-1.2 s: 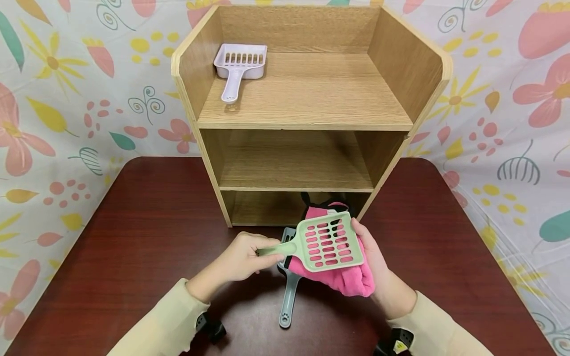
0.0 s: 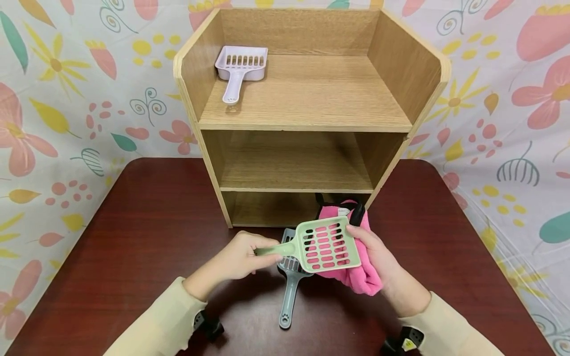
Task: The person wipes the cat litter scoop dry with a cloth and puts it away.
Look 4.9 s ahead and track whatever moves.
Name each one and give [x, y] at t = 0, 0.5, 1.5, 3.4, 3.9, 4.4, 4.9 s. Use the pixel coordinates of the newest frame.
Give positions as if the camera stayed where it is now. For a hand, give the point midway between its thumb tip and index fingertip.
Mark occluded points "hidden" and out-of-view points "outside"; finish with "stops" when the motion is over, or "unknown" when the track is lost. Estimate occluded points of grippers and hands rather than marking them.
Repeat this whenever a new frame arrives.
green litter scoop: [314, 246] [311, 246] [296, 205] [287, 96] [290, 87] [295, 81] [294, 82]
pink cloth with black trim: [360, 261] [356, 247] [365, 247] hidden [373, 268] [405, 256] [410, 253]
left hand: [292, 254] [289, 252] [265, 217] [267, 110] [274, 104] [291, 100] [287, 118]
right hand: [349, 228] [351, 227] [379, 225] unknown

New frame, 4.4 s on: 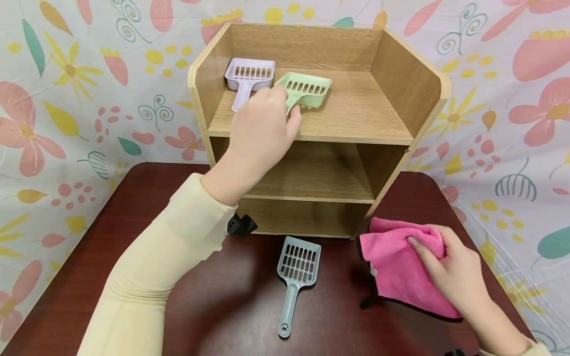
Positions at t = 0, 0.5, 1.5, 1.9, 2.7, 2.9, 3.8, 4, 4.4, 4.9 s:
green litter scoop: [300, 93] [299, 94] [301, 81] stops
blue-gray litter scoop: [297, 273] [297, 273] [297, 273] [297, 273] [297, 273] [297, 273] [301, 268] [301, 266] [297, 261] [309, 256]
pink cloth with black trim: [405, 267] [410, 264] [401, 265] [399, 261] [395, 261] [395, 262] [394, 262] [391, 265] [375, 268] [369, 265]
left hand: [297, 111] [294, 128] [313, 118] [303, 157] [287, 241] [283, 259] [298, 282] [298, 280] [290, 280] [292, 270]
right hand: [426, 237] [432, 231] [419, 233] [417, 230] [414, 230] [414, 230] [413, 231] [408, 233] [396, 236] [386, 230]

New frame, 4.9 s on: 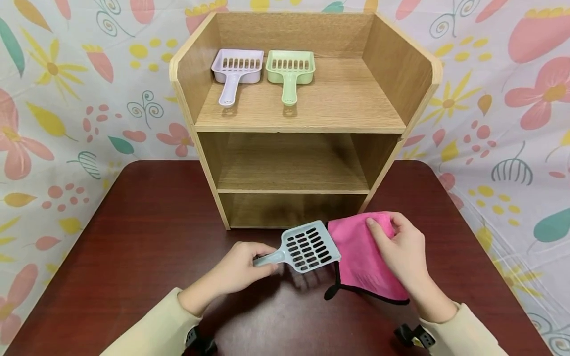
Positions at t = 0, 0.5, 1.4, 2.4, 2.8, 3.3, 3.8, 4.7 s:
pink cloth with black trim: [365, 255] [346, 232] [342, 247] [333, 234] [331, 234] [335, 230] [329, 231] [333, 226]
left hand: [289, 264] [298, 254] [301, 257] [295, 252] [295, 250] [291, 249] [295, 248] [290, 246]
right hand: [382, 220] [346, 238] [317, 262] [317, 254] [324, 259] [332, 254] [312, 252] [331, 251]

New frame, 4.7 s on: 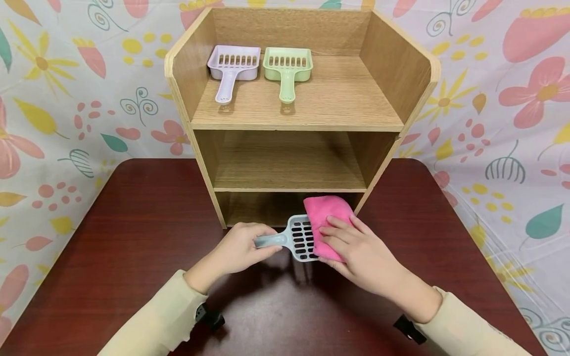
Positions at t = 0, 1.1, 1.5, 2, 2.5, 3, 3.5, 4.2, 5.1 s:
blue-gray litter scoop: [302, 238] [287, 246] [294, 243] [301, 238] [306, 246] [292, 243] [302, 243] [304, 244] [316, 259]
pink cloth with black trim: [330, 224] [333, 236] [328, 231] [331, 226] [335, 232] [330, 229] [330, 228] [341, 238] [347, 250]
left hand: [288, 244] [299, 249] [294, 247] [288, 245] [294, 248] [296, 247] [293, 247] [290, 250] [298, 259]
right hand: [328, 249] [303, 255] [319, 258] [335, 252] [325, 239] [316, 254] [329, 258] [348, 229] [343, 238]

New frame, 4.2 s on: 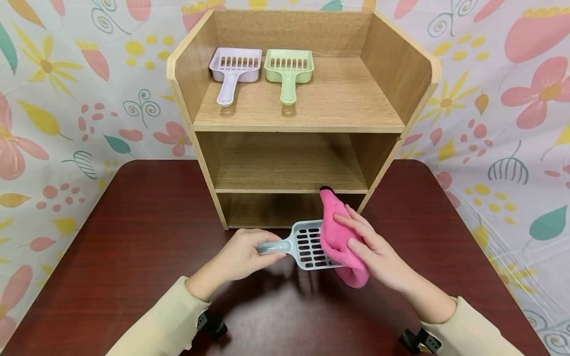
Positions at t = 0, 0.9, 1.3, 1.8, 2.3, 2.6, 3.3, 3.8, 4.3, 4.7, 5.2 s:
blue-gray litter scoop: [305, 245] [317, 260] [320, 271] [320, 263] [311, 249] [310, 243] [309, 225] [315, 221] [318, 216] [319, 221] [309, 228]
pink cloth with black trim: [342, 239] [348, 251] [334, 253] [340, 249] [353, 245] [352, 241] [351, 238] [345, 237] [342, 238] [348, 237] [357, 227]
left hand: [292, 251] [299, 260] [307, 263] [303, 258] [295, 250] [293, 245] [294, 235] [302, 235] [308, 240] [307, 243] [294, 242]
right hand: [349, 231] [345, 239] [330, 245] [336, 240] [350, 228] [354, 224] [366, 215] [367, 221] [351, 230] [355, 228] [362, 219]

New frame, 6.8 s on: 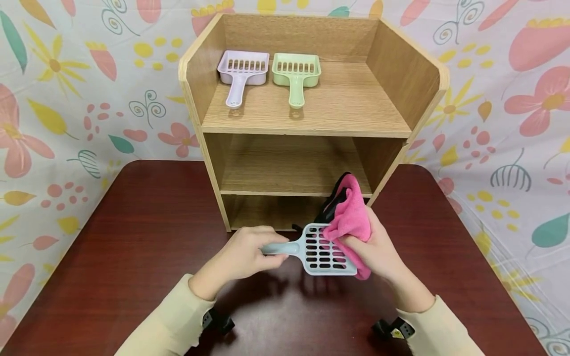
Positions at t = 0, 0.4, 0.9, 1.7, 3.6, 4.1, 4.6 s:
blue-gray litter scoop: [316, 249] [319, 257] [321, 269] [319, 257] [320, 245] stops
pink cloth with black trim: [349, 222] [343, 227] [322, 234] [339, 225] [359, 231] [366, 229] hidden
right hand: [349, 225] [344, 230] [329, 239] [346, 229] [355, 237] [361, 232] unknown

